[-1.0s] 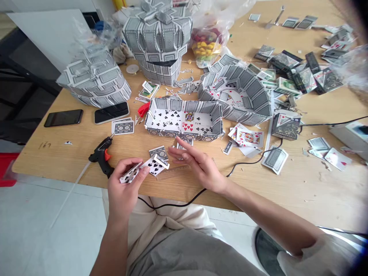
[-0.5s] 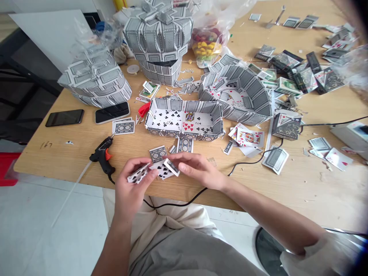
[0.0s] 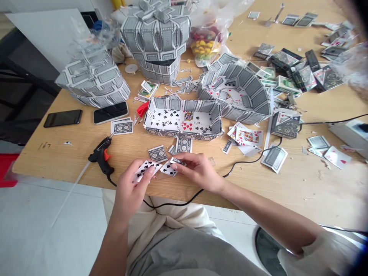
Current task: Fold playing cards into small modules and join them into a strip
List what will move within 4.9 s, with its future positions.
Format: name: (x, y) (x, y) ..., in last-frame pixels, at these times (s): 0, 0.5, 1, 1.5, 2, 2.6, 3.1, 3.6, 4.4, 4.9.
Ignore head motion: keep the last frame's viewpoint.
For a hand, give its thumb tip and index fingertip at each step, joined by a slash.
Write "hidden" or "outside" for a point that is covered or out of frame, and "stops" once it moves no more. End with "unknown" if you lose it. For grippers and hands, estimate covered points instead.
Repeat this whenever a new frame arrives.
folded playing card (clubs): (146, 170) (151, 170) (153, 169) (159, 169) (162, 160) (170, 173) (166, 171) (166, 161) (167, 159) (172, 167)
left hand: (152, 168)/(151, 166) (155, 170)/(156, 166) (156, 170)/(161, 166) (162, 172)/(165, 163) (164, 170)/(162, 166) (159, 168)/(162, 168) (165, 178)/(165, 164) (166, 166)/(166, 174) (172, 171)/(172, 166) (166, 166)/(170, 164)
right hand: (172, 167)/(168, 161) (170, 170)/(166, 164) (170, 171)/(167, 169) (171, 167)/(171, 168) (174, 163)/(175, 166) (175, 165)/(173, 162) (175, 171)/(173, 163) (174, 166)/(177, 164) (177, 160)/(175, 156) (175, 163)/(169, 156)

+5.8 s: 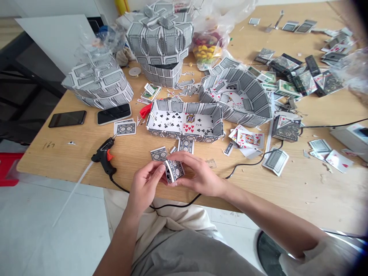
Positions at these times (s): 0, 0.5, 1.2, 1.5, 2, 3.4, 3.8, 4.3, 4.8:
folded playing card (clubs): (171, 171) (171, 172) (170, 167) (170, 169) (159, 172) (160, 174) (161, 168) (170, 167) (168, 169)
folded playing card (spades): (175, 170) (176, 172) (175, 165) (178, 161) (176, 167) (176, 168) (177, 168) (176, 176) (172, 176)
left hand: (165, 165)/(168, 167) (166, 166)/(168, 170) (177, 181)/(167, 157) (174, 179)/(163, 157) (162, 179)/(164, 162) (166, 178)/(167, 165) (171, 183)/(166, 160) (165, 168)/(165, 165) (161, 170)/(165, 163)
right hand: (171, 188)/(166, 161) (171, 190)/(165, 163) (176, 183)/(172, 156) (180, 176)/(175, 151) (175, 184)/(167, 159) (173, 184)/(167, 163) (178, 164)/(172, 168) (179, 165)/(175, 161) (179, 173)/(171, 162)

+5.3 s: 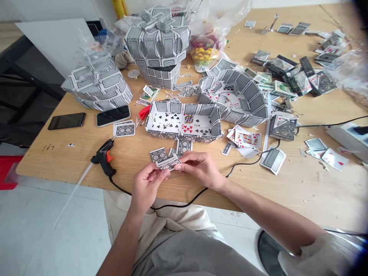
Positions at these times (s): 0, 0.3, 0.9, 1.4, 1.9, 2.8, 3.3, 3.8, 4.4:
folded playing card (clubs): (167, 162) (168, 160) (170, 165) (169, 174) stops
folded playing card (spades): (170, 164) (171, 162) (172, 168) (170, 174) stops
left hand: (169, 169)/(168, 167) (170, 169)/(168, 166) (162, 170)/(163, 163) (159, 174)/(161, 169) (163, 174)/(164, 168) (166, 170)/(166, 167) stops
right hand: (175, 168)/(175, 168) (174, 169)/(172, 161) (174, 169)/(173, 164) (171, 173)/(164, 164) (173, 171)/(165, 161) (171, 184)/(163, 162) (172, 183)/(162, 163) (171, 183)/(162, 164) (170, 187)/(162, 164)

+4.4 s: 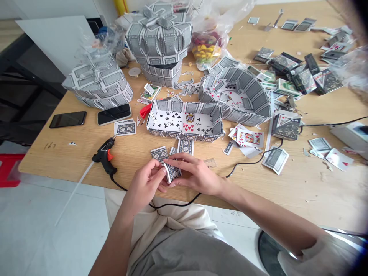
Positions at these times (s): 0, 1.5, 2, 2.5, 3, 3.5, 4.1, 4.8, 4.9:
folded playing card (clubs): (171, 172) (171, 172) (171, 172) (171, 173) (171, 175) (172, 173) (172, 169) (169, 158) (170, 157)
folded playing card (spades): (174, 172) (173, 172) (173, 172) (174, 173) (173, 175) (174, 173) (173, 170) (169, 159) (170, 159)
left hand: (168, 167)/(165, 172) (171, 172)/(167, 178) (170, 172)/(166, 178) (167, 169)/(167, 178) (166, 170)/(164, 180) (168, 169)/(167, 175) (169, 170)/(162, 166) stops
right hand: (171, 186)/(163, 163) (171, 185)/(162, 163) (171, 187)/(161, 163) (171, 187)/(161, 163) (170, 190)/(161, 166) (170, 187)/(162, 164) (176, 181)/(162, 166) (175, 167)/(169, 155) (176, 166)/(169, 156)

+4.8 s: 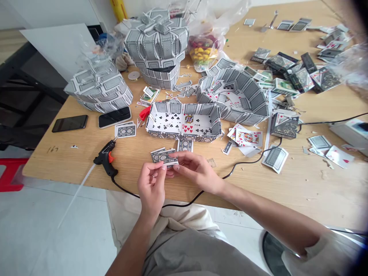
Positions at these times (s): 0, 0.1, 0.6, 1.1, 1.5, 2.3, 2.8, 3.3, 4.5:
left hand: (166, 165)/(163, 166) (168, 166)/(165, 166) (170, 167)/(166, 168) (172, 167)/(168, 169) (172, 166)/(168, 164) (174, 165)/(171, 163) (173, 166)/(172, 161) (175, 166)/(163, 154) (173, 165)/(170, 160)
right hand: (175, 168)/(169, 156) (175, 167)/(169, 157) (177, 165)/(169, 155) (178, 163)/(170, 154) (178, 164)/(170, 156) (179, 161)/(172, 147) (180, 159)/(173, 149) (178, 162)/(170, 150) (180, 158)/(177, 156)

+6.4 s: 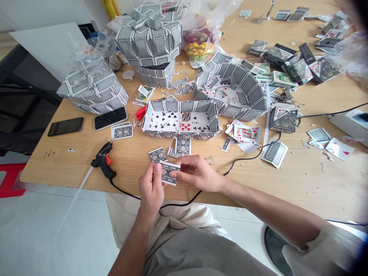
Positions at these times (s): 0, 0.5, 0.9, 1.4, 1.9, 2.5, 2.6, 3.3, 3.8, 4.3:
folded playing card (clubs): (169, 173) (169, 174) (169, 172) (176, 172) (159, 154) stops
folded playing card (spades): (169, 174) (169, 175) (169, 173) (176, 173) (159, 155) stops
flat playing card with black patterned back: (123, 132) (123, 132) (123, 132) (123, 132) (123, 132) (123, 132) (124, 132) (128, 134) (134, 141) (133, 142)
left hand: (160, 164)/(162, 178) (158, 172)/(161, 187) (166, 174)/(167, 183) (175, 179)/(174, 187) (159, 161)/(153, 175) (139, 141)/(136, 134) (141, 142)/(139, 136) (145, 144)/(144, 138) (147, 153)/(149, 146) (147, 147)/(142, 138)
right hand: (170, 177)/(175, 178) (171, 175)/(178, 183) (171, 173)/(182, 184) (174, 165)/(185, 179) (176, 159)/(171, 159) (180, 162)/(173, 163) stops

